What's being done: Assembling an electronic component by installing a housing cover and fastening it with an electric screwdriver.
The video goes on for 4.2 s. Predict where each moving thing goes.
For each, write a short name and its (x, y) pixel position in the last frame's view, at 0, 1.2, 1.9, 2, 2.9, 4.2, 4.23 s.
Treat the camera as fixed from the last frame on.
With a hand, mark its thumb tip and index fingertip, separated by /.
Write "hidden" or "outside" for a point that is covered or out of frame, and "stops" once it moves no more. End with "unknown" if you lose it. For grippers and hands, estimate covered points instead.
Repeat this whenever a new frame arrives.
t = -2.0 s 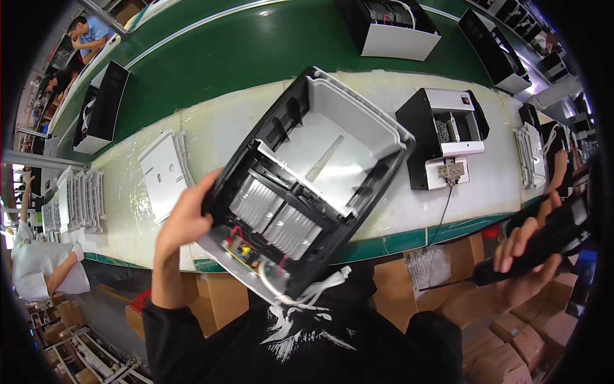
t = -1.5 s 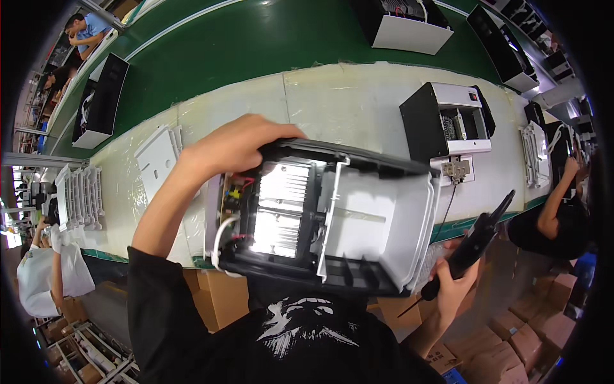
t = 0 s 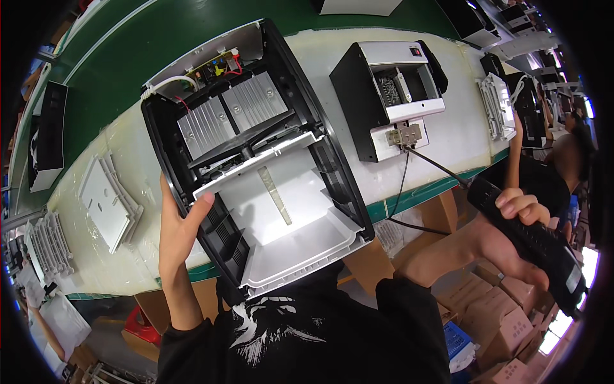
black appliance housing with white divider: (257, 158) (260, 147) stops
black electric screwdriver: (528, 240) (534, 306) (451, 305) (454, 302) (442, 298) (466, 287) (480, 296)
left hand: (201, 187)/(174, 156) (197, 167)/(190, 125) stops
right hand: (532, 304)/(569, 218) (562, 327)/(561, 301) (429, 327)/(413, 304) (430, 326)/(409, 297) (455, 280)/(399, 295) (476, 378)/(499, 272) (491, 378)/(497, 291)

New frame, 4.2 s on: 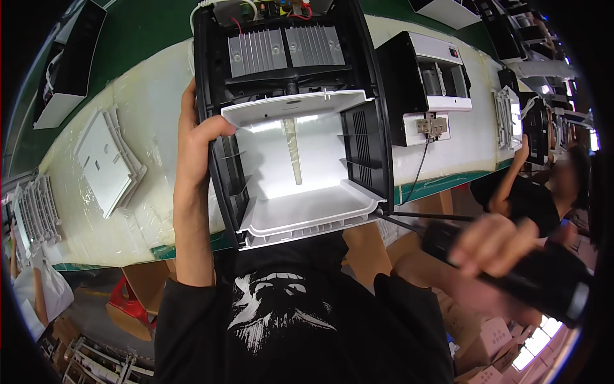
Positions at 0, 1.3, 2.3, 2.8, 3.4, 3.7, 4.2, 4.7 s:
black appliance housing with white divider: (293, 110) (302, 116) (302, 122) (296, 124) (292, 122) (283, 123) stops
black electric screwdriver: (513, 267) (517, 78) (425, 367) (361, 342) (339, 337) (330, 332) (348, 329) (433, 336)
left hand: (226, 126)/(211, 80) (237, 141)/(215, 94) (254, 129)/(220, 83) (251, 133)/(217, 87) (256, 131)/(213, 87) (260, 130)/(216, 86) (261, 129)/(209, 85) (258, 126)/(214, 80)
right hand: (521, 342)/(528, 260) (547, 71)/(521, 67) outside (326, 366)/(327, 358) (292, 347)/(304, 345) (292, 355)/(293, 343) outside/(280, 359) outside

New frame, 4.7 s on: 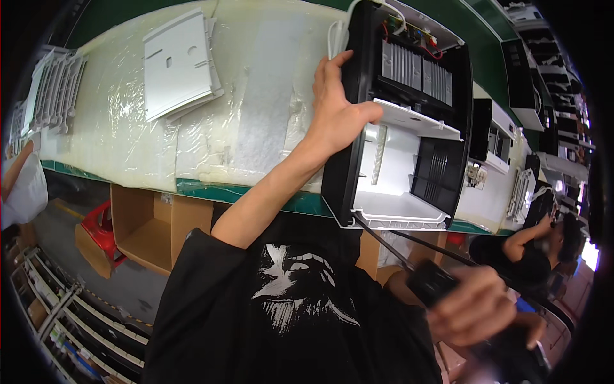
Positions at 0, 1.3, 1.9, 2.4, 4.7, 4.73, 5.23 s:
black appliance housing with white divider: (401, 120) (399, 123) (451, 67) outside (497, 1) stops
black electric screwdriver: (475, 322) hidden (497, 184) stops
black appliance housing with heat sinks: outside outside outside outside outside outside (332, 42)
left hand: (383, 115)/(356, 57) (360, 123)/(344, 57) (371, 53)/(389, 42) (452, 14)/(468, 28) outside outside (260, 131)/(239, 91)
right hand: (471, 353)/(496, 341) (446, 237)/(447, 214) (500, 43)/(529, 37) unknown

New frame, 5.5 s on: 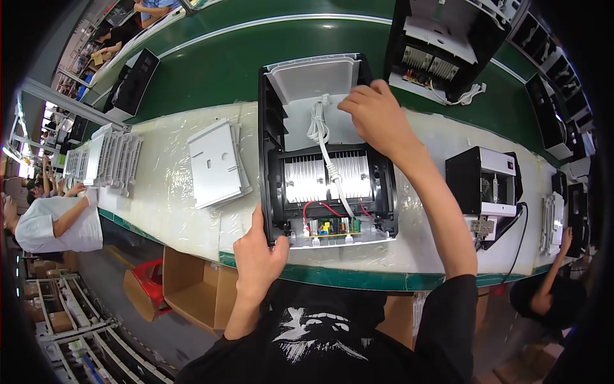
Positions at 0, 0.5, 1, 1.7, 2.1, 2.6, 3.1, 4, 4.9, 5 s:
bundled white power cord: (319, 123) (316, 113) (443, 241) (428, 246) (433, 254) (430, 187) (417, 254) (407, 249) (389, 273) (390, 269)
left hand: (277, 237)/(261, 200) (308, 221)/(280, 175) (372, 224)/(383, 207) (363, 247)/(376, 220) (369, 248)/(381, 226) (358, 233)/(363, 227) (370, 249)/(379, 231) (354, 241)/(359, 237) (227, 162)/(211, 148) (221, 162)/(187, 153)
right hand: (354, 112)/(342, 102) (333, 124)/(310, 118) (448, 248)/(468, 228) (426, 251)/(437, 238) (416, 252)/(429, 244) (456, 214)/(457, 175) (413, 275)/(420, 255) (379, 254)/(399, 262) (391, 244)/(388, 250) (395, 241)/(393, 245)

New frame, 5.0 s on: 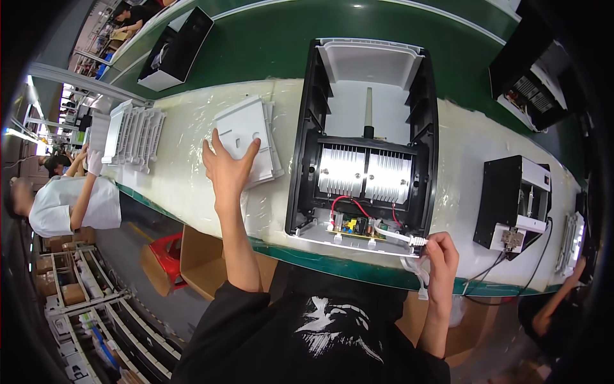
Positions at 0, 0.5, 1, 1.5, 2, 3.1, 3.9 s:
white plastic cover plate: (244, 141) (239, 136) (315, 204) (377, 92) (366, 98) (364, 103) (379, 122)
left hand: (249, 142)/(212, 131) (260, 141)/(220, 123) (248, 219)/(346, 190) (298, 86)/(311, 66) (297, 94)/(304, 82) (298, 101)/(303, 91) (349, 126)/(380, 112)
right hand: (430, 242)/(427, 245) (450, 238)/(446, 241) (413, 206)/(461, 143) (427, 114)/(444, 99) (406, 126)/(424, 100) (403, 134)/(423, 91) (530, 238)/(527, 252)

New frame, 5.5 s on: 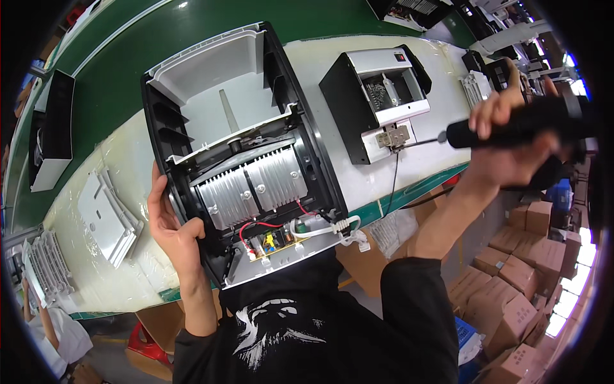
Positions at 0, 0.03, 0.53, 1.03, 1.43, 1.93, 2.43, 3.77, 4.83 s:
black electric screwdriver: (518, 127) (510, 104) (526, 148) (462, 346) (424, 319) (429, 303) (425, 295) (521, 190) (453, 348)
black appliance housing with heat sinks: (245, 158) (243, 159) (240, 166) (236, 173) (239, 173) (239, 172) (240, 174) (240, 160) (239, 168)
left hand: (193, 225)/(165, 171) (194, 224)/(166, 172) (196, 214)/(174, 173) (197, 212)/(177, 171) (195, 212)/(177, 172) (194, 212)/(177, 172) (194, 213)/(177, 173) (193, 222)/(172, 179) (202, 211)/(182, 174)
right hand: (557, 171)/(532, 82) (552, 133)/(520, 57) (577, 161)/(536, 137) outside/(495, 380) outside/(486, 317) (409, 378)/(475, 293) (405, 375)/(471, 280) (552, 248)/(525, 175) outside

